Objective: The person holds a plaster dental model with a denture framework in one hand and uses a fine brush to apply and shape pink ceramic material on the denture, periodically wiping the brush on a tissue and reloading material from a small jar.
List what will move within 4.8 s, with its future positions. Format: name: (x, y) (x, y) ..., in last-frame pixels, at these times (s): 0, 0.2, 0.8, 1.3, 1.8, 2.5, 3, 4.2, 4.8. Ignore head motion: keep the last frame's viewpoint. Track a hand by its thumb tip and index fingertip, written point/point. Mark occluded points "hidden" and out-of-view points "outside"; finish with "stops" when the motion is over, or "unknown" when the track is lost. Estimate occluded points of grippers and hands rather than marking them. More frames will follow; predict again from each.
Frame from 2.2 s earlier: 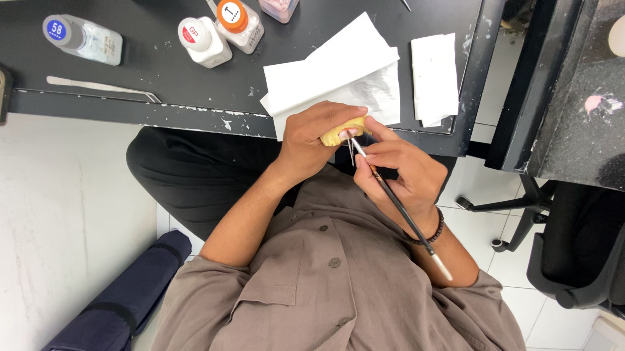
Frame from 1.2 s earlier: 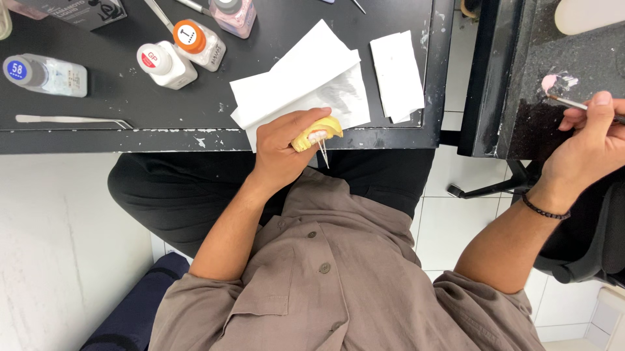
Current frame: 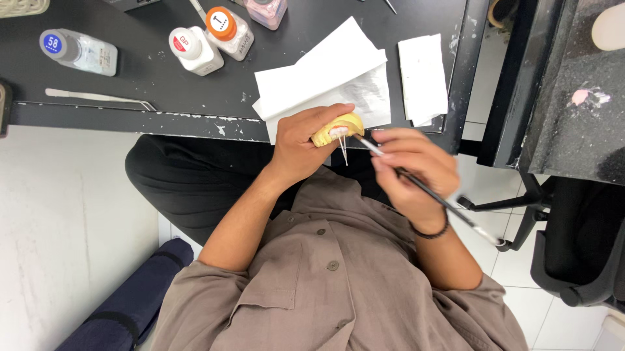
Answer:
fine black-handled brush: (426, 190) (408, 185) (404, 184) (404, 198) (403, 196) (404, 202) (386, 200) stops
right hand: (375, 156)/(385, 155) (358, 151)/(368, 148) (355, 150)/(364, 149) (358, 151)/(371, 157) (356, 148)/(368, 156) (355, 151)/(368, 160) (350, 151)/(365, 154) (356, 159)/(366, 162) (354, 157)/(363, 160)

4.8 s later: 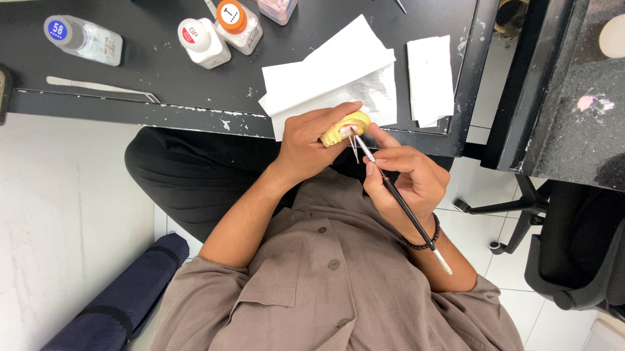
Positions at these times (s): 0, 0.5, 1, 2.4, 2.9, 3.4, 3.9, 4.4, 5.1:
yellow plaster dental model with denture framework: (346, 127) (346, 129) (347, 130) (345, 135) (346, 136) (346, 135) (335, 117) (336, 119) (342, 125)
fine black-handled brush: (400, 200) (403, 203) (406, 207) outside outside (581, 139) (453, 151) (450, 153) (415, 189)
right hand: (368, 158)/(378, 161) (371, 160)/(381, 162) (367, 163)/(385, 171) (573, 129)/(572, 142) outside outside (445, 141)/(453, 134) (448, 134)/(446, 136) (379, 157)/(388, 155)

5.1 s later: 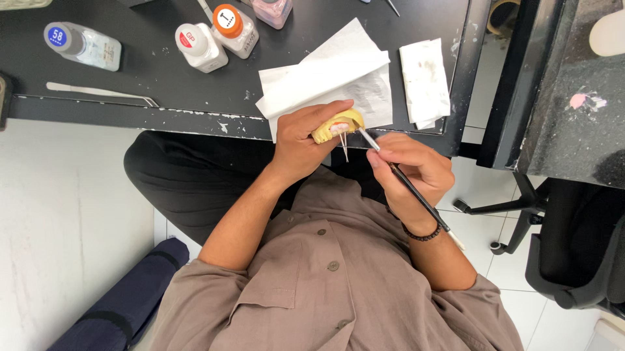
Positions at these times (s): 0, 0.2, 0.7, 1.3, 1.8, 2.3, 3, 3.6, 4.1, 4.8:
fine black-handled brush: (411, 187) (409, 191) (398, 192) (399, 192) (397, 194) (397, 199) (393, 201) (393, 201) (399, 199) (403, 202)
right hand: (375, 156)/(384, 154) (371, 153)/(386, 156) (361, 158)/(372, 156) (360, 158)/(373, 156) (360, 157)/(373, 156) (361, 158)/(376, 160) (356, 158)/(373, 160) (356, 160)/(373, 161) (363, 157)/(379, 160) (362, 160)/(377, 161)

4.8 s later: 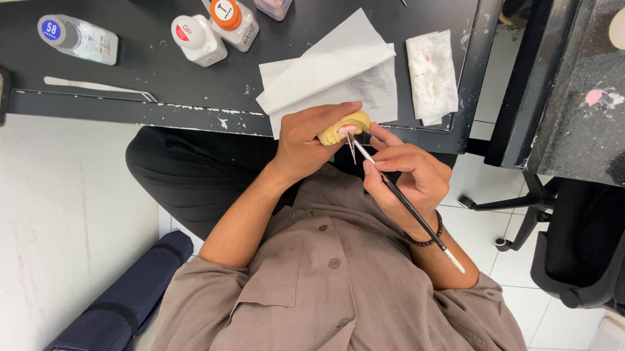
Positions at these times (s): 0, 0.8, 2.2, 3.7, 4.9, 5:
fine black-handled brush: (406, 203) (413, 206) (404, 205) (399, 201) (418, 188) (420, 195)
right hand: (365, 158)/(380, 160) (369, 159)/(382, 164) (363, 159)/(379, 163) (363, 157)/(379, 159) (379, 153)/(387, 148) (375, 156)/(385, 152)

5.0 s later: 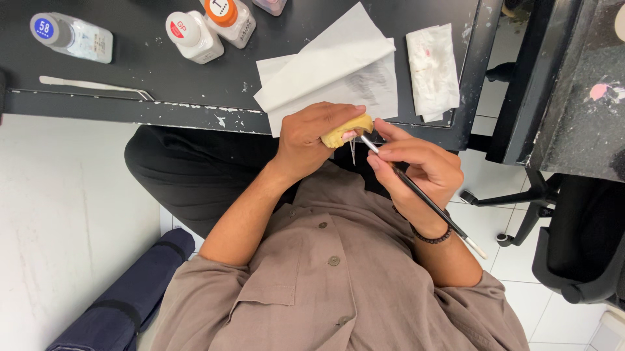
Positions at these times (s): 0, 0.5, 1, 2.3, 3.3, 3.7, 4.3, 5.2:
fine black-handled brush: (421, 193) (413, 203) (411, 206) (401, 205) (421, 197) (416, 199) (423, 196) (431, 197)
right hand: (375, 153)/(385, 150) (367, 155)/(375, 155) (365, 156)/(375, 155) (362, 154)/(379, 159) (374, 149)/(390, 153) stops

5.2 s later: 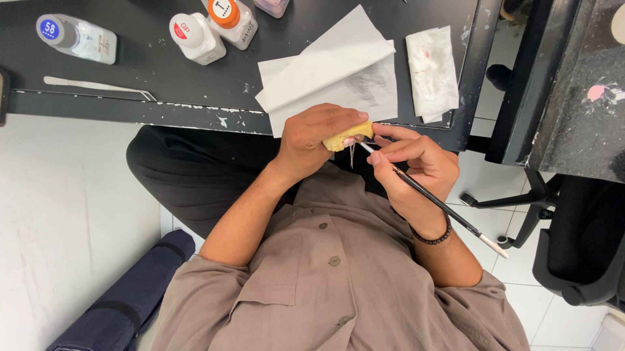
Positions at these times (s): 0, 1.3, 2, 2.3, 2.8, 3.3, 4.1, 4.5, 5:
yellow plaster dental model with denture framework: (348, 136) (347, 135) (348, 135) (349, 134) (347, 131) (346, 136) (345, 133) (341, 119) (341, 119)
fine black-handled brush: (431, 197) (414, 206) (417, 206) (420, 205) (458, 176) hidden hidden (505, 161) (447, 154)
left hand: (360, 136)/(364, 114) (358, 135)/(363, 113) (359, 136)/(364, 112) (361, 136)/(364, 111) (359, 134)/(359, 107) (358, 137)/(358, 112) (356, 137)/(357, 111) (351, 125)/(353, 90) (349, 126)/(353, 92)
right hand: (371, 152)/(386, 159) (364, 156)/(377, 161) (368, 154)/(381, 160) (370, 154)/(384, 160) (408, 150)/(414, 142) (605, 109)/(610, 107) (570, 117)/(572, 117) (501, 144)/(501, 149) (439, 142)/(447, 147)

